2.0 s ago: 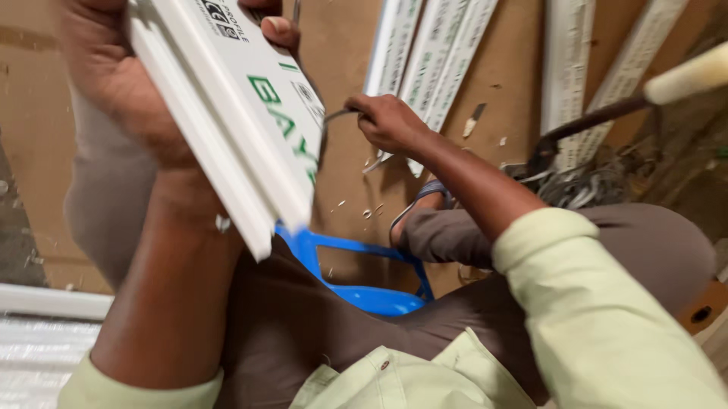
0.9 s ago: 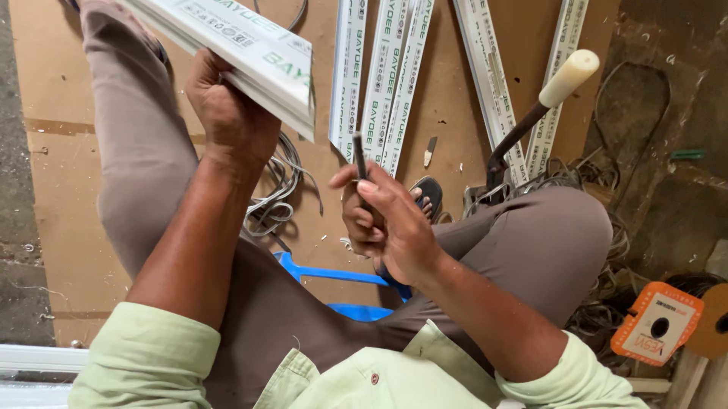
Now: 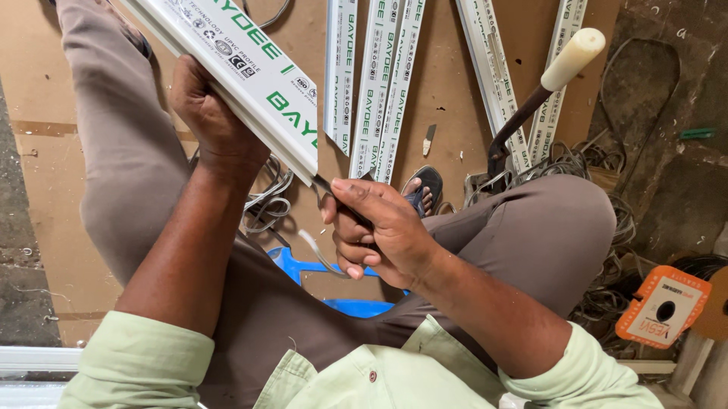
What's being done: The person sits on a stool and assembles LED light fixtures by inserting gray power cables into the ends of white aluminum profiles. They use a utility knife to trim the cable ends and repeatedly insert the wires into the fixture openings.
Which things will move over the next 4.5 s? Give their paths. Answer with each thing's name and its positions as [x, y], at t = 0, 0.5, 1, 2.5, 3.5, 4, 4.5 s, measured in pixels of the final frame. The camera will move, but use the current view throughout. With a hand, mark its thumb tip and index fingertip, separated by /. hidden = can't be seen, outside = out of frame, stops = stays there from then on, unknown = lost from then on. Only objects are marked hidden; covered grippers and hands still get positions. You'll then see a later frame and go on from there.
white profile with green lettering: [233, 70] [239, 73] [261, 87] [286, 137] [335, 150] [331, 161] [327, 174]
gray cable strip: [337, 195] [330, 189] [326, 197] [355, 261] [373, 263] [380, 272] [340, 221]
left hand: [234, 54]/[235, 67] [240, 55]/[237, 66] [254, 65]/[255, 77] [214, 83]/[243, 15] [272, 187]/[335, 171] [316, 200]/[354, 201] [308, 214]/[288, 106]
right hand: [347, 181]/[333, 218] [345, 182]/[332, 221] [364, 144]/[330, 158] [332, 119]/[285, 125] [364, 94]/[318, 91] [353, 110]/[308, 113] [339, 123]/[308, 141]

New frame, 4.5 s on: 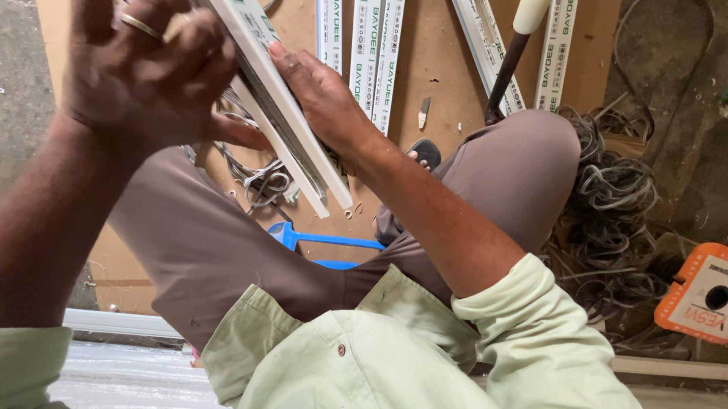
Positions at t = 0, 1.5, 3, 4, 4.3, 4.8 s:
white profile with green lettering: [279, 108] [281, 112] [286, 27] [310, 74] stops
left hand: [257, 140]/[224, 31] [195, 70]/[213, 49] [313, 36]/[278, 5] [286, 34]/[280, 38] [288, 136]/[290, 121] [287, 142]/[286, 142]
right hand: [280, 52]/[264, 81] [284, 39]/[265, 71] [294, 144]/[309, 98] [329, 235]/[345, 218] [329, 285]/[346, 281] [336, 242]/[349, 238]

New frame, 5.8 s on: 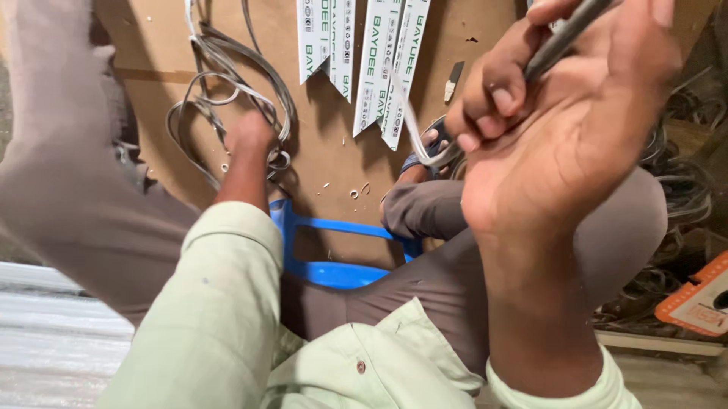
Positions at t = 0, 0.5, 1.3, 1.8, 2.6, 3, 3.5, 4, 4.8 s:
white profile with green lettering: [377, 62] [377, 62] [377, 62] [377, 62] outside outside [277, 51] [151, 42] [154, 24]
gray cable strip: [546, 57] [556, 48] [498, 120] [640, 123] [553, 53] [475, 35] [357, 8] [313, 122] [288, 149]
gray cable strip: hidden hidden [194, 125] [267, 116] [366, 104] hidden hidden hidden hidden
left hand: [287, 131]/[270, 126] [244, 134]/[244, 133] [172, 143]/[172, 136] [361, 101]/[355, 100] [386, 78]/[377, 63] [404, 160]/[376, 58] outside outside outside
right hand: [638, 36]/[532, 68] [630, 32]/[535, 76] [696, 31]/[622, 75] outside outside outside [347, 14]/outside [335, 143]/[324, 146] [301, 171]/[307, 159]

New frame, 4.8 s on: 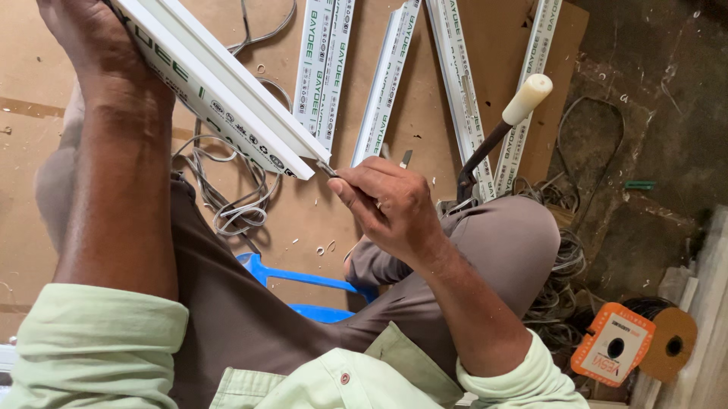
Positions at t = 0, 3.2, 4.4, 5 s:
white profile with green lettering: [210, 85] [298, 89] [229, 95] [200, 80]
gray cable strip: [326, 169] [313, 103] [238, 96] [215, 83]
gray cable strip: hidden outside [417, 127] [361, 170]
left hand: outside [296, 8]/outside outside outside
right hand: [335, 185]/[338, 179] outside [404, 128]/[375, 99] [370, 173]/[349, 152]

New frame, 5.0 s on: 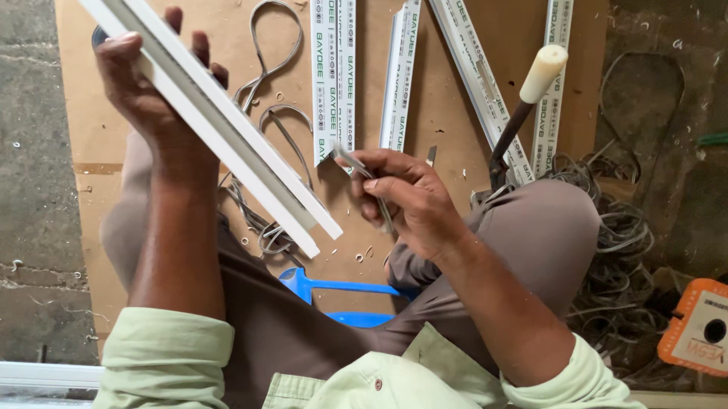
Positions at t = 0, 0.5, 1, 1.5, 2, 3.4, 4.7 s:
white profile with green lettering: [216, 119] [166, 105] [170, 110] [175, 111] [176, 111] [176, 111] [353, 157]
gray cable strip: [366, 177] [369, 181] [334, 207] [329, 210] [328, 209] [319, 209] [383, 270]
left hand: [123, 46]/[142, 15] [54, 79]/[72, 15] [48, 72]/[75, 26] [48, 70]/[86, 31] [46, 68]/[82, 29] [46, 68]/[86, 28] [367, 259]/[373, 240]
right hand: [375, 178]/[353, 161] [378, 188]/[354, 182] [357, 202]/[348, 229] [349, 206]/[343, 229] [348, 206]/[342, 227] [340, 212]/[344, 237] [383, 114]/[331, 145]

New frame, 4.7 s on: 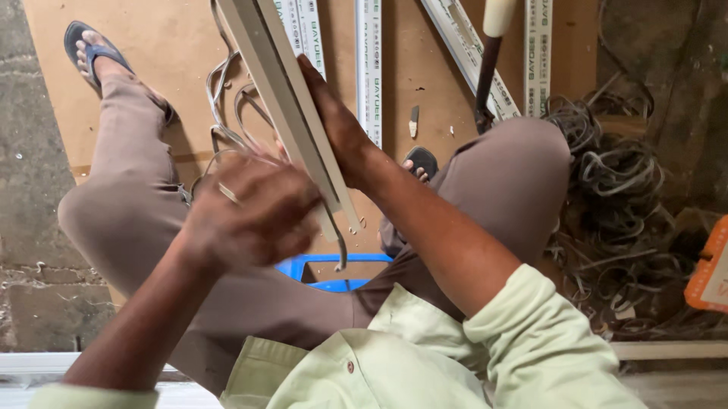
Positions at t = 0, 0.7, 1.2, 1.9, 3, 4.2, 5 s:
white profile with green lettering: [290, 114] [273, 137] [285, 154] [216, 126] [307, 17] [316, 93] [316, 93]
gray cable strip: [333, 227] [343, 248] [341, 260] hidden hidden hidden hidden
long looped gray cable: [233, 114] [233, 114] [233, 114] [233, 114] [233, 114] [231, 128] [243, 137]
left hand: [313, 217]/[311, 195] [273, 204]/[296, 168] [262, 187]/[262, 140] unknown
right hand: [309, 60]/[267, 104] [280, 81]/[245, 98] [280, 79]/[245, 101] [265, 110]/[242, 124] [311, 153]/[299, 134] [398, 97]/[400, 89] [381, 70]/[385, 83]

